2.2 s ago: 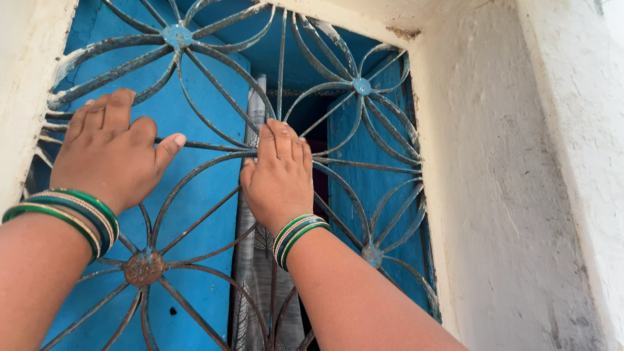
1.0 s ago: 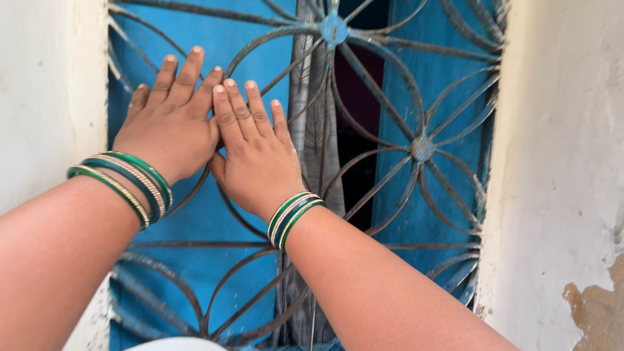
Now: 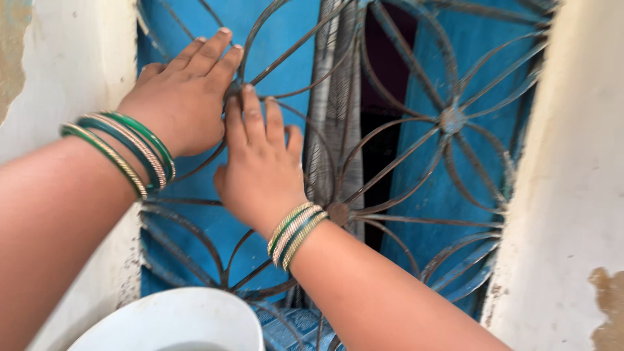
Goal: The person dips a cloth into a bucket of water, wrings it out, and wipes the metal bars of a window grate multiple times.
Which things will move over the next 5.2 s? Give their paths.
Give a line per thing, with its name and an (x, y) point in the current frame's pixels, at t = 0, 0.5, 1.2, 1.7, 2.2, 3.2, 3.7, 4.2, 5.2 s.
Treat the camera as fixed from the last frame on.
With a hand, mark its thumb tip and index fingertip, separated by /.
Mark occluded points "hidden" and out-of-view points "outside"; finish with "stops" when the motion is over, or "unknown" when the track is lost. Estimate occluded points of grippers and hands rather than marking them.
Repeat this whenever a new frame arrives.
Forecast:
torn grey cloth: hidden outside outside (193, 348) (198, 238) (164, 297) (162, 303) (179, 215) (328, 37)
left hand: (224, 97)/(235, 45) (150, 329)/(159, 305) outside outside (172, 175)/(195, 177) (151, 215)/(184, 220) (170, 239)/(184, 256) (185, 156)/(194, 170) outside
right hand: (233, 165)/(235, 99) outside (190, 280)/(199, 270) (192, 348)/(186, 339) (197, 259)/(176, 284) (163, 197)/(162, 217) (157, 202)/(163, 233) (209, 191)/(203, 193) outside

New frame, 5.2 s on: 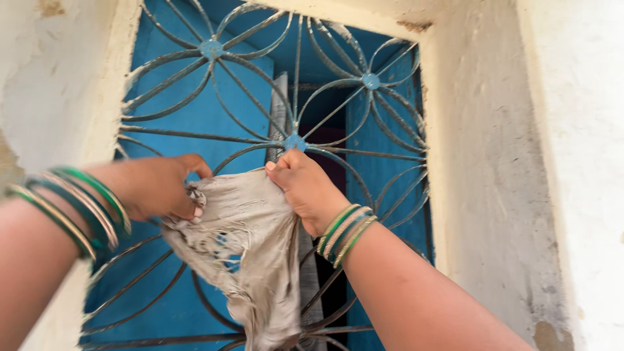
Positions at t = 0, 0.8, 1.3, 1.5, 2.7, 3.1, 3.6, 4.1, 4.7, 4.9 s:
torn grey cloth: (253, 239) (289, 177) (334, 174) (335, 179) (321, 188) (337, 170) (335, 186) (341, 194) (382, 154) (358, 184)
left hand: (200, 218)/(210, 187) (285, 109)/(286, 87) (327, 133)/(330, 122) (336, 112)/(333, 107) (327, 127)/(325, 117) (337, 110)/(340, 101) (327, 143)/(331, 130) (337, 140)/(336, 98) (338, 163)/(339, 158) (329, 169)/(331, 163)
right hand: (265, 162)/(275, 173) (335, 115)/(336, 95) (360, 171)/(366, 150) (369, 172)/(365, 150) (376, 172)/(370, 148) (370, 142)/(373, 132) (366, 145)/(378, 132) (363, 147)/(375, 132) (369, 146)/(377, 129) (369, 148)/(373, 128)

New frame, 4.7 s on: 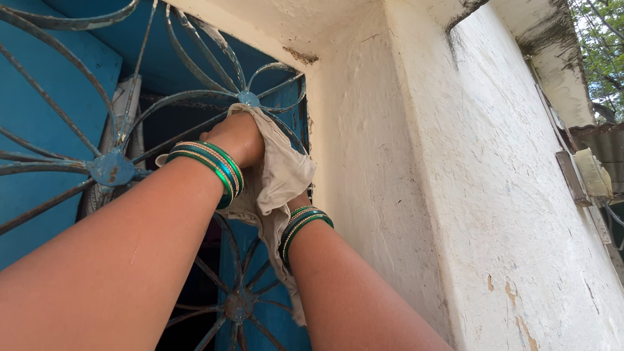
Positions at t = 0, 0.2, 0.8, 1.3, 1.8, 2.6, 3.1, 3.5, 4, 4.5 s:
torn grey cloth: (273, 185) (237, 226) (235, 225) (214, 237) (190, 254) (170, 242) (216, 238) (202, 270) (204, 239) (246, 223)
left hand: (208, 195)/(212, 187) (192, 204)/(199, 195) (244, 147)/(241, 146) (193, 177)/(197, 172) (214, 182)/(213, 179) (163, 178)/(185, 176) (242, 174)/(258, 147) (225, 194)/(232, 171) (161, 145)/(154, 135) (142, 133)/(152, 130)
right hand: (256, 173)/(267, 153) (256, 176)/(263, 152) (262, 177)/(264, 154) (250, 174)/(264, 156) (251, 173)/(268, 152) (253, 179)/(270, 156) (260, 193)/(243, 174) (234, 200)/(226, 179) (170, 182)/(195, 178) (241, 181)/(269, 192)

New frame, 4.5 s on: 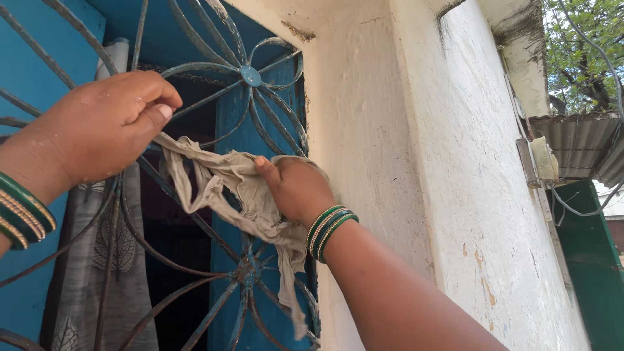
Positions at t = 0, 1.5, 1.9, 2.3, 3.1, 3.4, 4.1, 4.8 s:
torn grey cloth: (253, 200) (217, 242) (250, 250) (244, 257) (215, 278) (228, 278) (258, 250) (267, 259)
left hand: (163, 107)/(167, 103) (181, 124)/(171, 102) (200, 150)/(194, 113) (177, 151)/(180, 111) (184, 161)/(191, 121) (179, 167)/(189, 122) (175, 172)/(185, 127) (237, 217)/(249, 170)
right hand: (254, 160)/(273, 172) (209, 158)/(212, 160) (246, 148)/(250, 161) (259, 166)/(264, 171) (220, 173)/(220, 161) (233, 190)/(234, 177) (279, 181)/(294, 179) (281, 185)/(283, 176)

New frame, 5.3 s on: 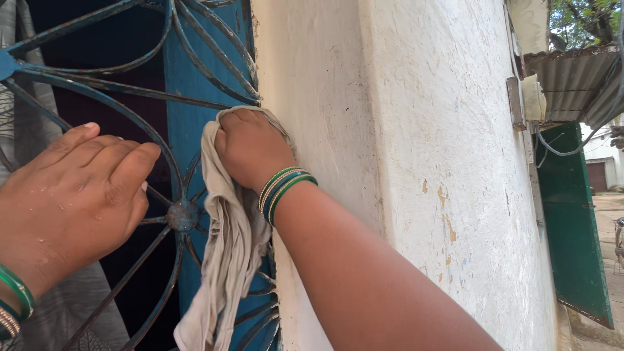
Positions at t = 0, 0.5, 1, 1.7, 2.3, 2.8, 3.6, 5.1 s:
torn grey cloth: (229, 224) (215, 226) (175, 228) (126, 247) outside outside outside outside
left hand: (138, 184)/(145, 149) (123, 184)/(126, 159) (46, 134)/(57, 99) (22, 130)/(21, 90) outside outside unknown
right hand: (220, 126)/(220, 117) (213, 124)/(217, 123) (135, 102)/(140, 111) (75, 116)/(84, 77) outside outside outside (2, 69)/outside

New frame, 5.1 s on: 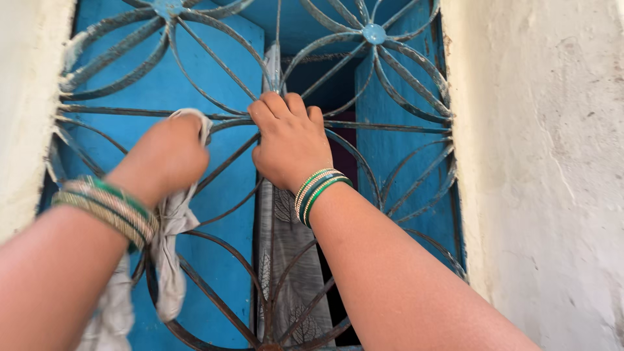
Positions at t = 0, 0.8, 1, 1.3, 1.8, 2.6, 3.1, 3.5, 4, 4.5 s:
torn grey cloth: (168, 224) (178, 258) (202, 220) (182, 252) (187, 244) (234, 267) (202, 262) (241, 263) (211, 264) (255, 273)
left hand: (192, 142)/(197, 139) (213, 160)/(213, 161) (228, 160)/(231, 153) (170, 204)/(174, 193) (201, 192)/(200, 176) (268, 162)/(268, 150) (240, 182)/(244, 187) (224, 213)/(234, 192) (237, 200)/(234, 203) (262, 181)/(253, 179)
right hand: (269, 145)/(255, 111) (321, 161)/(301, 114) (311, 162)/(310, 151) (322, 159)/(320, 157) (339, 172)/(331, 158) (338, 179)/(331, 166) stops

